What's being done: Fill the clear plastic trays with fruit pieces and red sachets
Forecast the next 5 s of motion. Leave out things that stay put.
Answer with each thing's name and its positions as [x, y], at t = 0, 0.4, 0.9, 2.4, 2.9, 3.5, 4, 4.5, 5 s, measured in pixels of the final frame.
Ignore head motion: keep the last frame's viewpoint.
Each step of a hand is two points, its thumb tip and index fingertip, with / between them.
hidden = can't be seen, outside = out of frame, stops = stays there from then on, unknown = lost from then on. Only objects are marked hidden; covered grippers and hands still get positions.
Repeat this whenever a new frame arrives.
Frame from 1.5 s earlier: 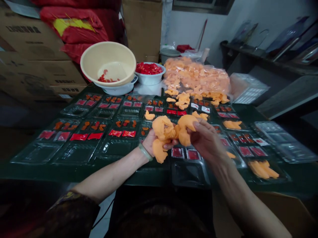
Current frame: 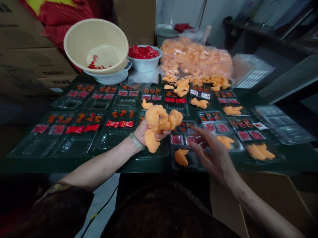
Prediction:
bunch of orange fruit pieces: [159, 124] [157, 127] [155, 124] [116, 124] [114, 124] [134, 136] [137, 141] [128, 129] [127, 127]
orange fruit piece: [175, 118] [196, 123] hidden [188, 160] stops
orange fruit piece: hidden hidden hidden [147, 152] [142, 144] [137, 145] stops
orange fruit piece: hidden hidden hidden hidden hidden [133, 120] [143, 114] [155, 150] [151, 150]
left hand: [161, 115]/[168, 118] [161, 120]/[170, 120] [159, 116]/[167, 117] [116, 110]/[120, 109] [115, 110]/[118, 110] [136, 111]/[140, 116] [148, 122]/[151, 122] [133, 116]/[134, 114] [131, 114]/[131, 112]
right hand: [190, 145]/[188, 132] [200, 124]/[199, 121] [196, 160]/[189, 164] [150, 145]/[147, 152] [145, 146]/[145, 149] [136, 124]/[143, 115] [149, 113]/[151, 117] [161, 143]/[165, 142] [156, 152]/[156, 148]

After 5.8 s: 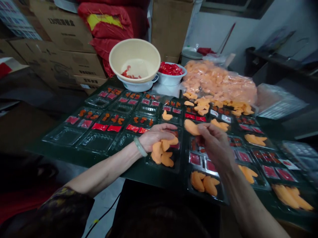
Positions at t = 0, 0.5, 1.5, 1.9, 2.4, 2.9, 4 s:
bunch of orange fruit pieces: [162, 147] [157, 138] [163, 127] [162, 127] [162, 127] [167, 127] [156, 118]
left hand: [176, 138]/[176, 129] [167, 128]/[169, 124] [167, 117]/[166, 115] [167, 118]/[166, 115] [167, 118]/[166, 115] [171, 114]/[172, 114] [158, 111]/[157, 110]
right hand: [198, 127]/[196, 129] [202, 119]/[198, 119] [189, 121]/[193, 121] [199, 122]/[198, 123] [196, 128]/[196, 122] [179, 124]/[182, 121] [215, 124]/[207, 122]

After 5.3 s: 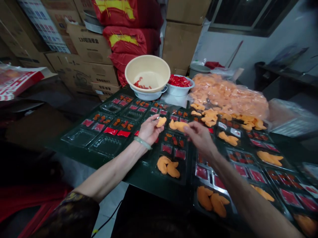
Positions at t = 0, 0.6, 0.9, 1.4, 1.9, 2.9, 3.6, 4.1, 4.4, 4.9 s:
orange fruit piece: [181, 126] [186, 123] [190, 125] [186, 125] [176, 129] [181, 130] stops
orange fruit piece: [161, 122] [165, 129] [163, 125] [160, 118] [157, 112] [155, 118] stops
orange fruit piece: hidden hidden hidden hidden hidden hidden hidden [239, 76] [209, 99] [140, 113]
orange fruit piece: hidden hidden hidden hidden hidden hidden [227, 105] [246, 83] [225, 106] [172, 145]
left hand: [160, 121]/[159, 116] [174, 122]/[170, 126] [178, 128]/[178, 126] [173, 130]/[177, 129] [161, 107]/[162, 110] [158, 114]/[158, 114] [192, 108]/[192, 110] [225, 112]/[211, 92] [212, 103]/[212, 96] [139, 114]/[139, 110]
right hand: [183, 127]/[186, 131] [188, 120]/[190, 124] [193, 126]/[195, 125] [189, 123]/[186, 124] [180, 125]/[179, 125] [211, 125]/[213, 122] [230, 104]/[226, 107] [243, 75]/[244, 82] [214, 94]/[220, 99] [174, 131]/[174, 131]

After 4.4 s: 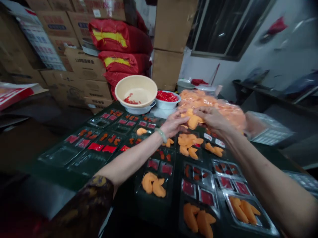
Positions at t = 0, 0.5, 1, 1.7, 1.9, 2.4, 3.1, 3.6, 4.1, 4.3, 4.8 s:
orange fruit piece: [188, 114] [125, 128] [120, 168] stops
orange fruit piece: [194, 122] [159, 154] [132, 165] [130, 171] stops
bunch of orange fruit pieces: [188, 140] [188, 140] [188, 140] [185, 140] [188, 138] [171, 126] [161, 126] [160, 136] [118, 159] [123, 162] [145, 158]
orange fruit piece: hidden hidden hidden hidden hidden hidden [95, 141] [86, 160] stops
orange fruit piece: hidden hidden hidden hidden hidden hidden hidden hidden hidden [120, 154] [99, 163]
left hand: [190, 117]/[191, 111] [124, 129]/[125, 125] [121, 165]/[123, 164] [137, 153]/[140, 153] [153, 146]/[154, 147] [167, 131]/[165, 133] [91, 145]/[92, 140] [80, 165]/[86, 164] [104, 159]/[112, 151] [102, 157]/[105, 156] [90, 162]/[91, 160]
right hand: [191, 109]/[197, 114] [154, 145]/[157, 145] [132, 161]/[136, 159] [189, 147]/[182, 134] [192, 138]/[188, 134] [171, 125]/[169, 125] [156, 127]/[155, 126] [155, 140]/[155, 138] [117, 161]/[114, 163] [117, 162]/[118, 160] [139, 160]/[140, 155]

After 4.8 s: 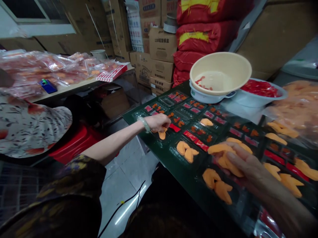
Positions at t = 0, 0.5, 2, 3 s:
bunch of orange fruit pieces: [231, 155] [217, 149] [252, 154] [230, 131]
orange fruit piece: hidden hidden [184, 110] [191, 106]
left hand: [163, 131]/[165, 130] [186, 135]/[189, 130] [186, 109]/[187, 108] [223, 143]/[223, 130]
right hand: [226, 154]/[220, 147] [219, 146]/[207, 139] [251, 158]/[245, 149] [223, 138]/[222, 136]

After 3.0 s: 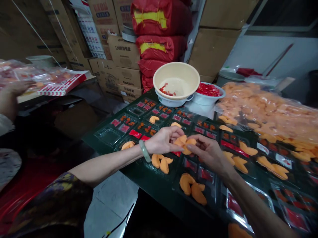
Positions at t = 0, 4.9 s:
left hand: [187, 151]/[185, 138] [133, 109]/[129, 104]

